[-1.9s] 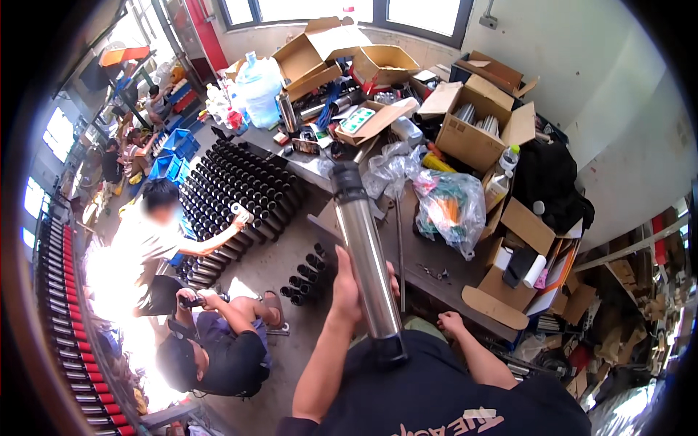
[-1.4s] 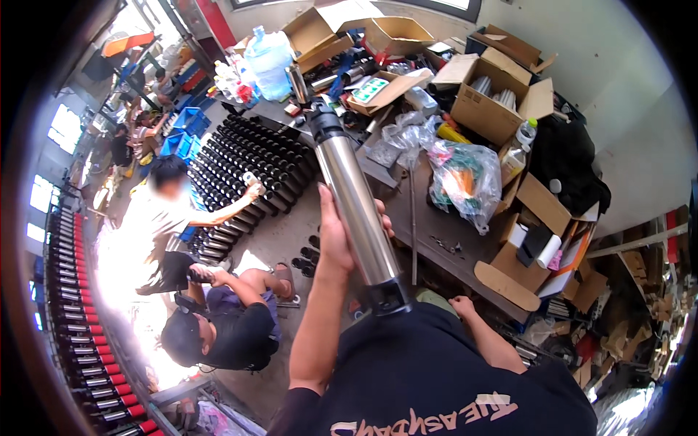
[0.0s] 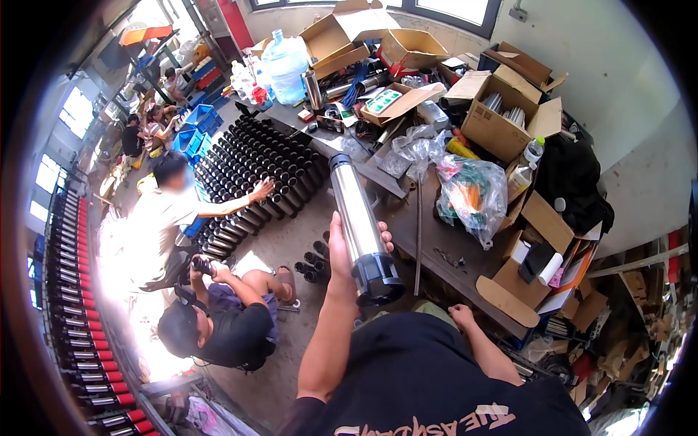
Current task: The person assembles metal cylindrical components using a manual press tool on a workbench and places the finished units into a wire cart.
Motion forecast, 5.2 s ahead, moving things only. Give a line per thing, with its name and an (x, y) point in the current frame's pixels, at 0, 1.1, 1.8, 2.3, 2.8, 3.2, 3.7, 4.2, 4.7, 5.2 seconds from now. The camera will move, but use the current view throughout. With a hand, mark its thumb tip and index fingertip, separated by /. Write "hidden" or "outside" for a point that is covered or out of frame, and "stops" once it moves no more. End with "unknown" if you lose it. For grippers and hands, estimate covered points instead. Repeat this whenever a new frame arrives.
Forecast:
steel cylinder with black end caps: (359, 221) (423, 257) (514, 434) outside outside hidden hidden hidden hidden hidden
steel cylinder with black end caps: hidden hidden hidden hidden hidden hidden (316, 278) (309, 292) (345, 162) (359, 159)
long dark metal rod: (419, 237) (419, 237) (419, 237) (419, 237) (419, 237) (419, 237) (405, 229) (395, 223) (450, 236) (453, 225)
left hand: (335, 212)/(375, 213) (389, 257)/(420, 282) (520, 409)/(527, 400) (452, 382)/(457, 373) (337, 335)/(333, 331) (311, 333)/(307, 331) (322, 283)/(314, 280) (292, 334)/(292, 327) (344, 139)/(334, 125) (372, 141)/(365, 122)
right hand: (449, 308)/(450, 311) (415, 317)/(413, 300) (489, 417)/(479, 414) outside (470, 391)/(469, 387) (457, 335)/(456, 332) (433, 283)/(437, 283) (442, 303)/(439, 311) (453, 317)/(457, 329) (450, 323)/(453, 335)

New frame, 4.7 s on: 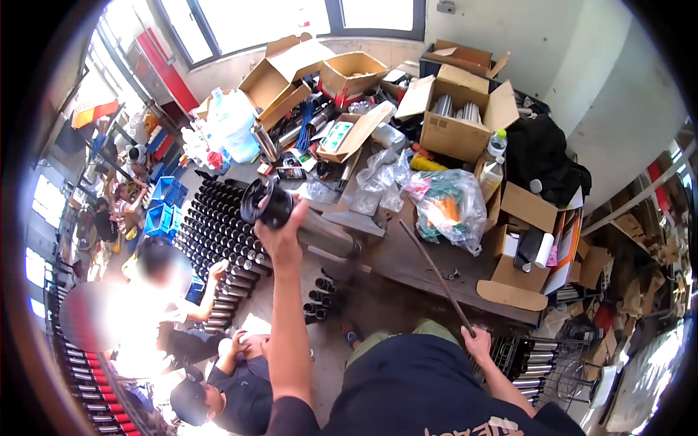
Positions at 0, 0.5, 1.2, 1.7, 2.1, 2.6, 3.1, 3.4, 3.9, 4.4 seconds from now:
steel cylinder with black end caps: (313, 228) (326, 216) (350, 217) (352, 210) (318, 220) stops
long dark metal rod: (438, 277) (438, 278) (294, 250) (181, 228) (337, 160) (318, 200) (331, 200) (283, 232) (270, 236) (324, 170)
left hand: (305, 208)/(291, 195) (333, 198)/(321, 179) (359, 213)/(340, 187) (377, 181)/(385, 172) (293, 243)/(291, 252) (239, 191)/(237, 189) (255, 150)/(256, 154) (326, 129)/(332, 123) (245, 288)/(258, 291) (268, 222)/(270, 226)
right hand: (463, 328)/(470, 338) (462, 338)/(468, 347) (439, 316)/(447, 295) (213, 248)/(209, 248) (381, 86)/(384, 84) (416, 195)/(440, 195) (384, 283)/(407, 294) (255, 321)/(256, 329) (325, 213)/(336, 198) (373, 121)/(380, 117)

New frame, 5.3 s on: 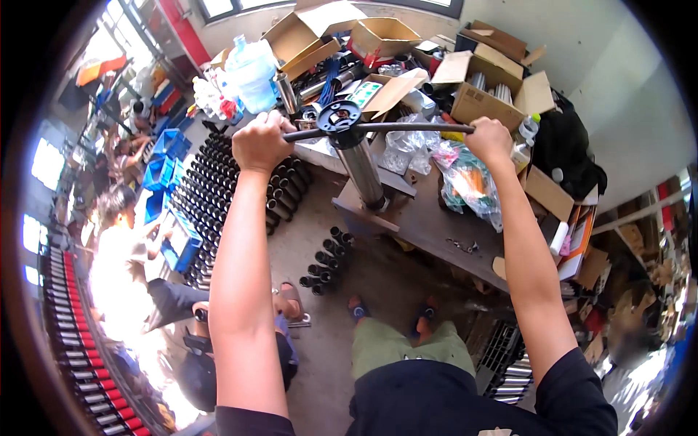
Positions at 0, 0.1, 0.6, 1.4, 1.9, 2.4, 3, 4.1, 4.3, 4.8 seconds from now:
steel cylinder with black end caps: (359, 166) (359, 166) (359, 166) (345, 264) (378, 234) (379, 203) (364, 231) (440, 250) (499, 302) (533, 424)
long dark metal rod: (378, 128) (384, 123) (423, 134) (455, 237) (433, 235) (430, 245) stops
left hand: (287, 120)/(276, 128) (290, 115)/(278, 122) (354, 176)/(367, 160) (337, 260)/(347, 275) (344, 226)/(400, 238) (340, 213)/(392, 214) (337, 224)/(374, 231) (434, 270)/(423, 235) (467, 316)/(467, 266) (524, 403)/(530, 392)
right hand: (467, 129)/(472, 130) (473, 129)/(477, 130) (465, 149)/(467, 148) (451, 296)/(453, 309) (440, 269)/(433, 275) (476, 307)/(471, 312) (468, 307)/(467, 313) (443, 316)/(451, 304) (493, 329)/(509, 310) (499, 413)/(493, 410)

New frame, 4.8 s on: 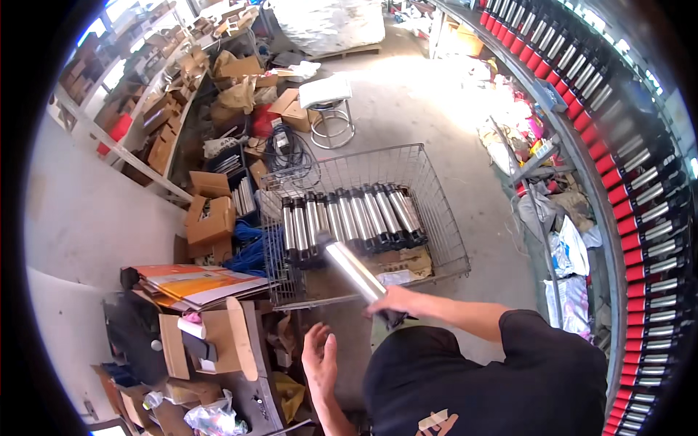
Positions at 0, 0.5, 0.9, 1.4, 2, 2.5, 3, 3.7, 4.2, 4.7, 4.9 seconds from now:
steel cylinder with black end caps: (358, 275) (414, 196) (397, 214) hidden hidden hidden hidden hidden hidden hidden hidden
steel cylinder with black end caps: hidden hidden hidden outside (374, 434) outside outside outside outside stops
long dark metal rod: outside outside outside outside (267, 435) (259, 431) outside outside outside outside outside
left hand: (333, 339)/(319, 325) (355, 430)/(358, 429) (395, 428)/(399, 426) (390, 423)/(398, 421) (375, 433)/(384, 429) outside outside outside outside outside outside
right hand: (370, 311)/(372, 307) (416, 224)/(429, 213) (342, 323)/(341, 310) (315, 380)/(304, 373) (289, 394)/(292, 391) (288, 386)/(292, 381) (297, 389)/(305, 376) (288, 419)/(295, 410) (239, 418)/(239, 408) (245, 403)/(247, 394) (270, 420)/(275, 409)

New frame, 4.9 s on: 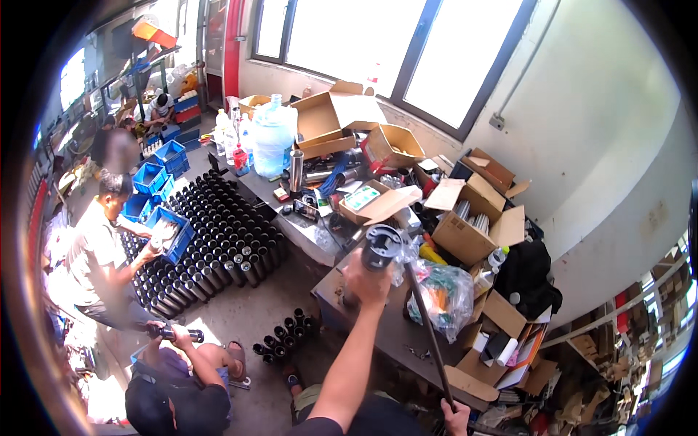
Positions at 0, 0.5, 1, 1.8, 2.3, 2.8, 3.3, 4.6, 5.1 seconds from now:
steel cylinder with black end caps: (366, 270) (367, 274) (376, 275) (350, 262) (359, 272) (345, 266) (351, 266) hidden (341, 270)
long dark metal rod: (428, 322) (411, 318) (406, 300) (396, 271) (396, 245) (396, 226) (374, 258) hidden (403, 229)
left hand: (389, 258)/(368, 249) (390, 257)/(364, 247) (396, 268)/(387, 248) (379, 256)/(361, 244) (382, 250)/(363, 242) (379, 256)/(358, 241) stops
right hand: (445, 400)/(448, 411) (433, 409)/(441, 391) (243, 298)/(227, 295) (431, 393)/(427, 358) (235, 277)/(222, 279) (464, 268)/(463, 264) (392, 364)/(391, 367) (248, 291)/(220, 297) (465, 251)/(464, 250)

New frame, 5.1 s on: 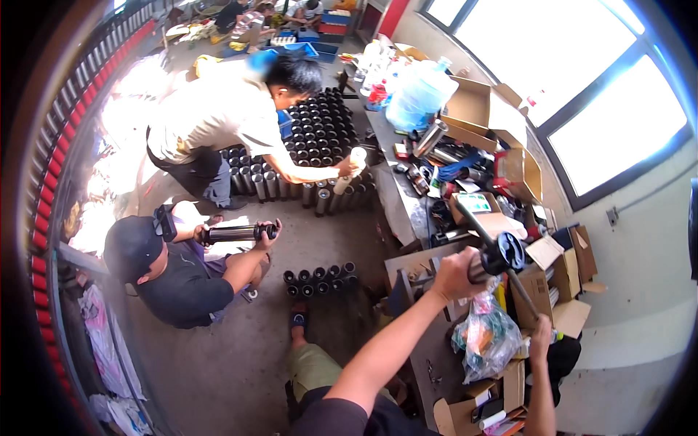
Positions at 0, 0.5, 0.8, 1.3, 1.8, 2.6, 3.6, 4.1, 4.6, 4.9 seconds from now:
steel cylinder with black end caps: (458, 275) (470, 276) (471, 286) (468, 280) (468, 278) (474, 282) stops
long dark metal rod: (505, 264) (508, 299) (513, 229) (511, 297) (495, 301) (503, 236) (505, 286) (482, 282) (452, 256) (504, 259)
left hand: (492, 282)/(484, 257) (494, 278)/(481, 257) (500, 291)/(491, 269) (495, 283)/(485, 260) (474, 294)/(466, 270) (427, 261)/(401, 257) (478, 179)/(466, 177) (553, 254)/(553, 242) (367, 259)/(367, 265) (442, 269)/(427, 266)
right hand: (542, 324)/(541, 322) (462, 412)/(465, 412) (451, 156)/(451, 154) (492, 417)/(523, 387) (431, 392)/(425, 398) (548, 235)/(550, 223) (519, 347)/(520, 359) (368, 316)/(353, 321) (502, 273)/(520, 277) (539, 244)/(542, 242)

